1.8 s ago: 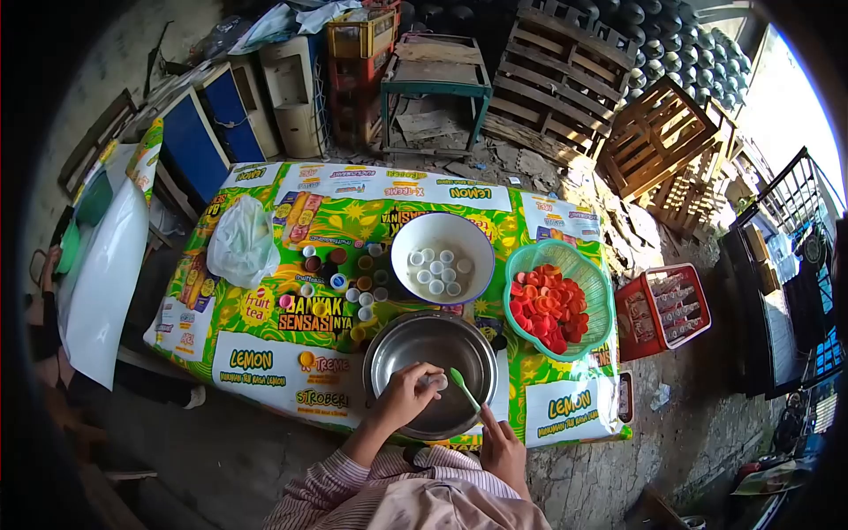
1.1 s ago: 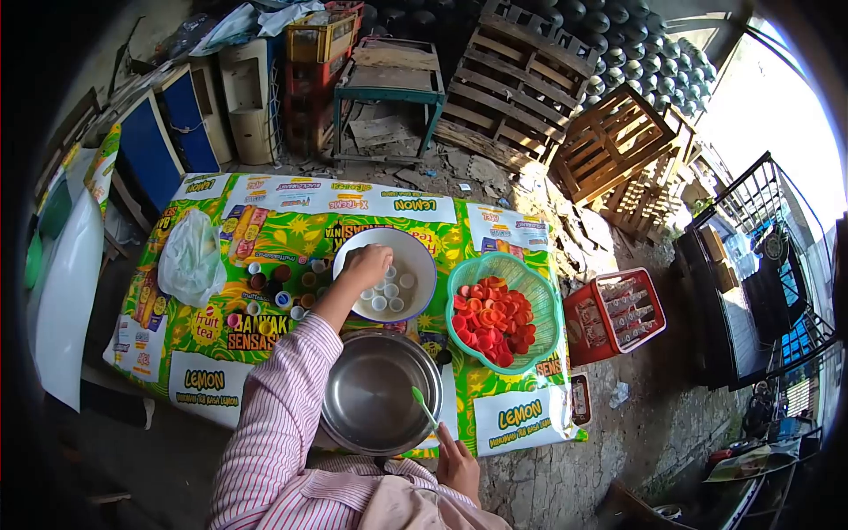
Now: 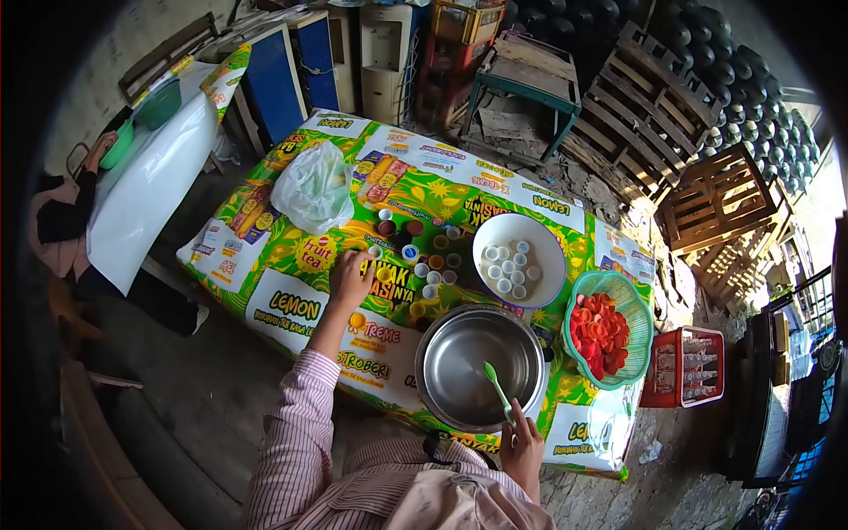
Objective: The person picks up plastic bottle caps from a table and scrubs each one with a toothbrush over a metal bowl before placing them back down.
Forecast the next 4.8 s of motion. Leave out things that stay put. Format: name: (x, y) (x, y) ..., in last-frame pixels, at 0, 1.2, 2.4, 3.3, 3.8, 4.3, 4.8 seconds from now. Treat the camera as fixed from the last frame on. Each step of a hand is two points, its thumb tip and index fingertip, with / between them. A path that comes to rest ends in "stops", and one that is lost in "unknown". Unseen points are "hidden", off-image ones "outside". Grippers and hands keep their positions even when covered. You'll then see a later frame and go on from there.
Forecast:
green toothbrush: (500, 390) (537, 407) (499, 383) (501, 379) (498, 376) (498, 374) (505, 380)
white bottle cap: (375, 252) (492, 368) (485, 367) (487, 357) (483, 352) (484, 349) (484, 358)
left hand: (371, 269)/(369, 257) (488, 377)/(501, 363) (485, 379)/(487, 323) (479, 357)/(487, 337) (475, 351)/(490, 348) (475, 341)/(493, 346) (481, 342)/(493, 365)
right hand: (507, 426)/(515, 400) (532, 443)/(548, 420) (509, 423)/(513, 397) (509, 420)/(515, 393) (506, 418)/(513, 391) (505, 417)/(510, 390) (512, 422)/(518, 397)

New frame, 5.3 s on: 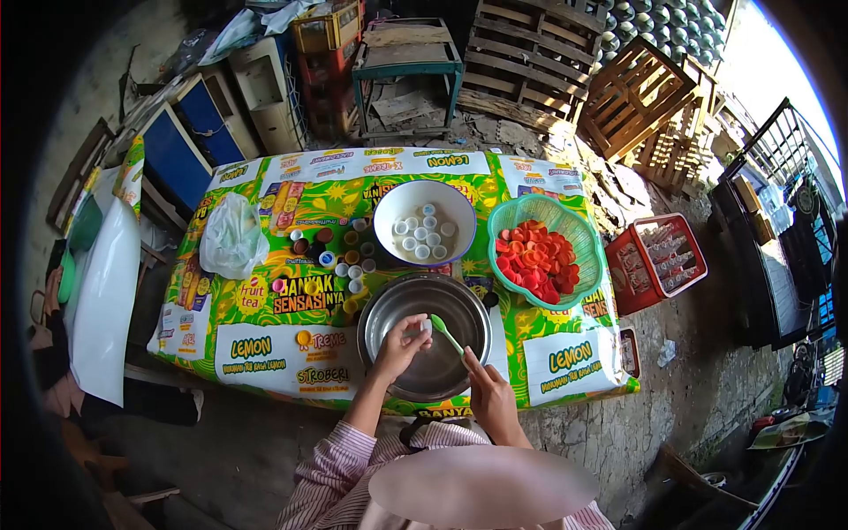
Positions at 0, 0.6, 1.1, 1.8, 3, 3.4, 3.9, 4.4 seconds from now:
green toothbrush: (450, 339) (447, 326) (452, 327) (447, 343) (443, 343) (437, 340) (435, 346) (438, 351)
left hand: (425, 330)/(426, 319) (429, 332)/(429, 316) (412, 324)/(426, 314) (425, 338)/(424, 331) (421, 331)/(422, 325) (427, 335)/(427, 329) (419, 333)/(421, 333) (418, 335)/(436, 336)

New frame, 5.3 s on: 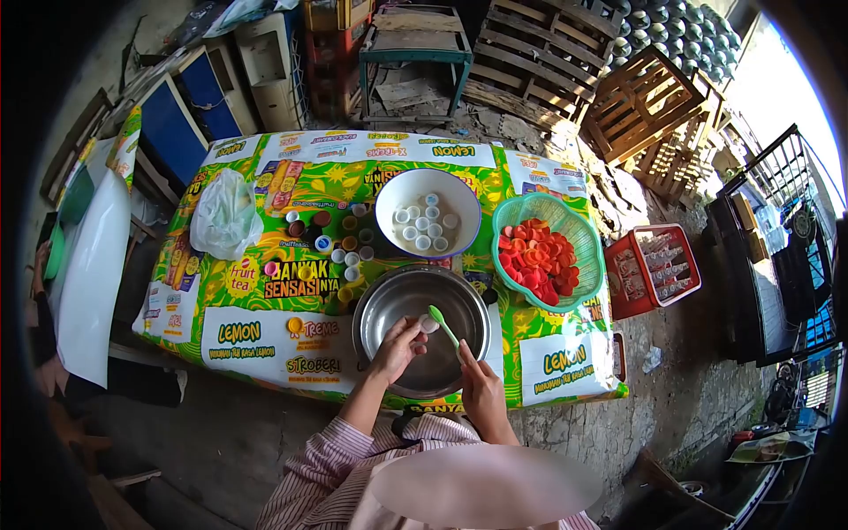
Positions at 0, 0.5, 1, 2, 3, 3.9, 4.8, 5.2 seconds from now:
green toothbrush: (448, 331) (453, 339) (462, 331) (450, 332) (461, 340) (456, 345) (448, 341) (430, 327)
left hand: (415, 323)/(424, 320) (412, 324)/(423, 320) (419, 323)/(431, 319) (426, 334)/(427, 314) (430, 333)/(430, 306) (418, 338)/(424, 325) (375, 261)/(370, 236) (328, 269)/(328, 259)
right hand: (464, 372)/(460, 343) (465, 380)/(464, 351) (475, 375)/(476, 345) (464, 376)/(466, 346) (479, 379)/(477, 351) (476, 383)/(476, 352) (458, 382)/(462, 352) (445, 370)/(446, 339)

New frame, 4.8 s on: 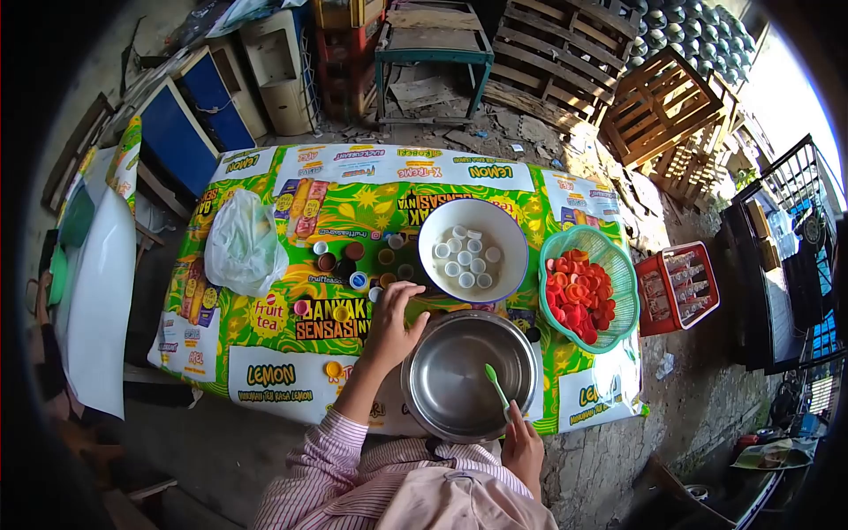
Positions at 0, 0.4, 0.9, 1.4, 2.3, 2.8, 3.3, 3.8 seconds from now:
green toothbrush: (500, 391) (484, 380) (493, 384) (513, 385) (534, 404) (507, 399) (500, 392) (496, 392)
white bottle cap with blue top: (375, 294) (375, 294) (374, 298) (383, 321) (461, 370) (474, 377) (477, 370) (471, 366)
left hand: (426, 314)/(421, 289) (367, 311)/(366, 301) (375, 310)/(373, 307) (386, 332)/(377, 320) (457, 379)/(463, 361) (477, 389)/(474, 371) (480, 383)/(479, 361) (469, 375)/(471, 359)
right hand: (509, 429)/(514, 402) (498, 421)/(501, 394) (507, 422)/(510, 397) (526, 423)/(529, 398) (544, 437)/(551, 414) (524, 430)/(526, 408) (517, 424)/(516, 401) (515, 427)/(517, 403)

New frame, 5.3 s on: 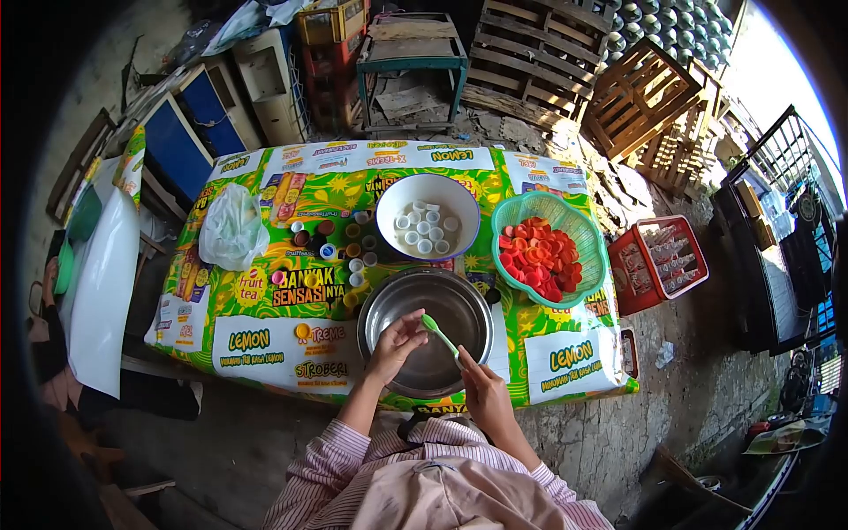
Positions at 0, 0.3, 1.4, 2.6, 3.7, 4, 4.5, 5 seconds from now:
left hand: (422, 332)/(423, 313) (424, 337)/(429, 322) (416, 327)/(414, 318) (421, 327)/(424, 320) (427, 330)/(430, 330) (433, 332)/(434, 330) (426, 332)/(425, 325) (422, 328)/(419, 321)

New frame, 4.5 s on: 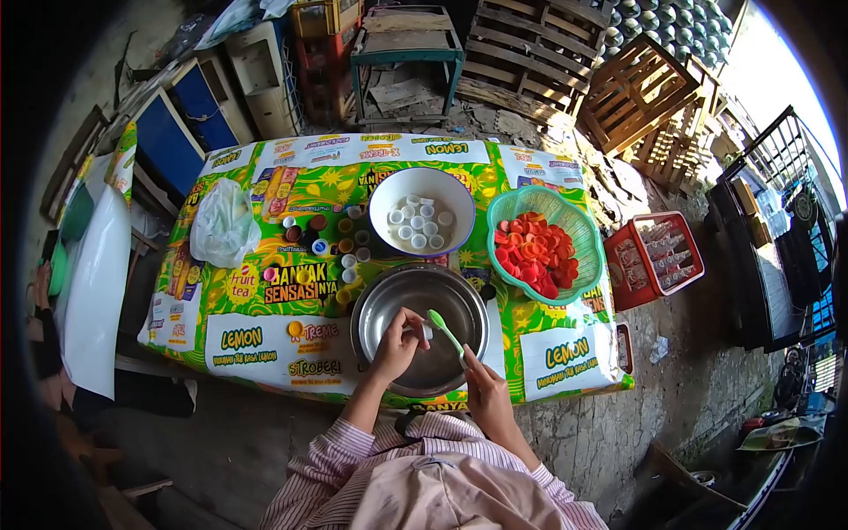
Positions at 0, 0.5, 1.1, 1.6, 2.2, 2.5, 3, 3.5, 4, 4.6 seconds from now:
green toothbrush: (449, 335) (440, 341) (446, 342) (459, 346) (463, 349) (467, 341) (473, 323) (444, 319) (465, 333) (485, 345)
white bottle cap with blue top: (425, 331) (422, 324) (426, 329) (417, 330) (417, 333) (408, 265) hidden hidden hidden hidden
white bottle cap: (348, 276) (348, 276) (348, 276) (348, 276) (348, 276) (348, 276) (348, 274) (347, 273) (340, 282) (425, 327)
left hand: (420, 329)/(420, 322) (417, 326)/(413, 319) (428, 341)/(424, 322) (420, 342)/(420, 319) (421, 343)/(421, 326) (414, 274)/(409, 246) (407, 196)/(389, 165) (353, 277)/(343, 261) (349, 286)/(321, 256) (426, 337)/(430, 319)
right hand: (468, 375)/(465, 346) (465, 384)/(461, 356) (462, 386)/(461, 357) (479, 385)/(478, 355) (482, 385)/(482, 357) (484, 378)/(486, 350) (492, 359)/(492, 333) (463, 354)/(463, 323) (478, 371)/(482, 345) (494, 379)/(499, 355)

